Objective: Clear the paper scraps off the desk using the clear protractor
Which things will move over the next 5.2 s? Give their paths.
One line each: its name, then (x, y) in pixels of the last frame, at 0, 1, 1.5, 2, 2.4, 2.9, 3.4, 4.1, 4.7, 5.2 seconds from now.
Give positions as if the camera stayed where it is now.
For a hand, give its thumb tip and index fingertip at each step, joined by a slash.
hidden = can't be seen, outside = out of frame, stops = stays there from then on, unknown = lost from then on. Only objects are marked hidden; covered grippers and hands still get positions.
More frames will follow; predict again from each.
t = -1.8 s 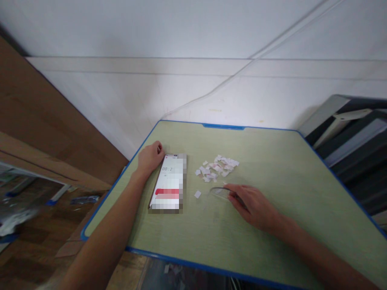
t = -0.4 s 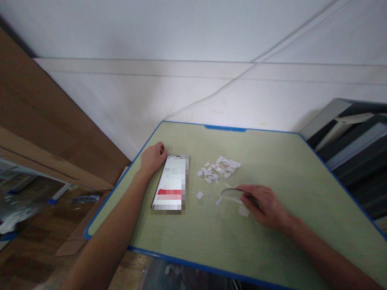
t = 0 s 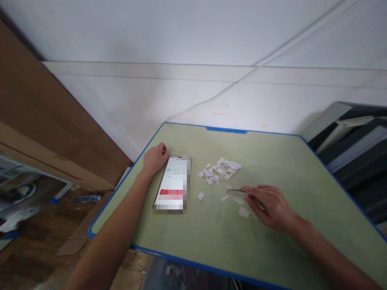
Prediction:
clear plastic protractor: (241, 196) (224, 195) (229, 194) (246, 191) (226, 196) (204, 232) (204, 226) (201, 255) (237, 185) (234, 188)
square paper scrap: (201, 196) (201, 196) (213, 192) (234, 191) stops
right hand: (248, 196)/(237, 193) (231, 196)/(220, 192) (234, 193)/(224, 189) (252, 193)/(243, 191) (229, 200)/(229, 205) (213, 227)/(212, 232) (214, 228)/(211, 230) (214, 256)/(211, 255) (246, 188)/(238, 189) (244, 189)/(236, 190)

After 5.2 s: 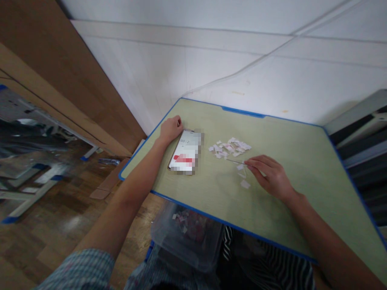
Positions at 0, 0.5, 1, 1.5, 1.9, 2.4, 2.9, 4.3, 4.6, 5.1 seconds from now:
clear plastic protractor: (239, 164) (239, 164) (239, 165) (244, 166) (256, 169) (259, 168) (253, 172) (269, 225) (264, 216) (268, 230)
right hand: (248, 166)/(242, 166) (248, 166)/(241, 166) (247, 166)/(242, 167) (252, 167)/(245, 169) (261, 169)/(260, 173) (267, 168)/(265, 172) (258, 169)/(256, 174) (279, 227)/(290, 232) (274, 219)/(284, 227) (282, 238)/(284, 239)

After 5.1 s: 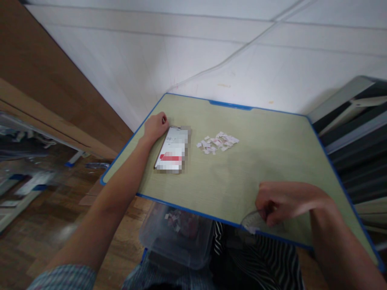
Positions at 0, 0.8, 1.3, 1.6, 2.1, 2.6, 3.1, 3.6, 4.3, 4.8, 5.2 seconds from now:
clear plastic protractor: (257, 221) (237, 181) (248, 219) (243, 210) (230, 149) (240, 144) (229, 140) (248, 167) (245, 165) (260, 166) (259, 163)
right hand: (269, 228)/(272, 228) (242, 184)/(255, 191) (261, 224)/(273, 226) (248, 206)/(259, 211) (235, 149)/(229, 149) (242, 145)/(233, 145) (230, 137)/(225, 138) (254, 170)/(251, 175) (249, 169)/(244, 171) (265, 165)/(263, 171) (261, 162)/(258, 168)

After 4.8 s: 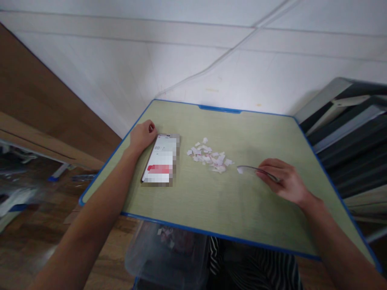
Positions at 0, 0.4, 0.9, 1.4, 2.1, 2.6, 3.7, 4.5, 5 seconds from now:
clear plastic protractor: (253, 171) (252, 169) (237, 162) (241, 155) (238, 162) (252, 177) (261, 239) (217, 184) (234, 173)
right hand: (257, 170)/(256, 176) (253, 168)/(251, 173) (245, 162)/(242, 165) (246, 158)/(241, 160) (246, 162)/(242, 165) (255, 174)/(252, 179) (266, 241)/(288, 236) (223, 185)/(228, 193) (238, 173)/(243, 180)

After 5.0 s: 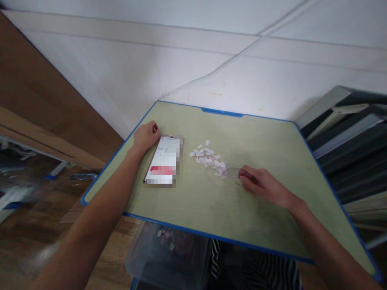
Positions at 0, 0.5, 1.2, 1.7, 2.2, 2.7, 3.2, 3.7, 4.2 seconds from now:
clear plastic protractor: (236, 176) (239, 182) (233, 189) (236, 189) (231, 181) (244, 184) (243, 183) (240, 185) (236, 186)
small paper scrap: hidden hidden (216, 200) (225, 195) (225, 195) (225, 195) (225, 195) (223, 196) (220, 196)
right hand: (240, 177)/(245, 183) (241, 183)/(247, 189) (238, 192)/(243, 198) (241, 190)/(245, 198) (240, 186)/(241, 190) (250, 190)/(247, 187) (250, 188)/(245, 183) (246, 189)/(239, 182) (240, 188)/(233, 183)

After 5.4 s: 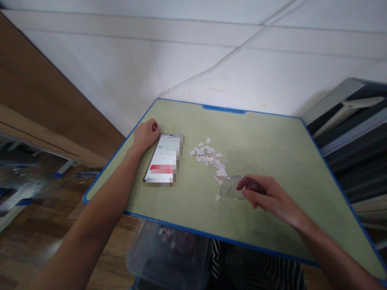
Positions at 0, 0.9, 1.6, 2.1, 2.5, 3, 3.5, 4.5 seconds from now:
clear plastic protractor: (235, 188) (233, 186) (237, 182) (234, 185) (232, 186) (230, 188) (229, 189) (221, 201)
small paper scrap: (217, 198) (217, 197) (217, 197) (217, 197) (215, 198) (213, 200) (211, 200) (207, 202)
right hand: (241, 192)/(238, 192) (237, 190)/(235, 190) (242, 188)/(242, 191) (238, 190)/(240, 191) (236, 190)/(238, 192) (234, 193)/(236, 194) (230, 194)/(232, 195) (234, 200)/(226, 206)

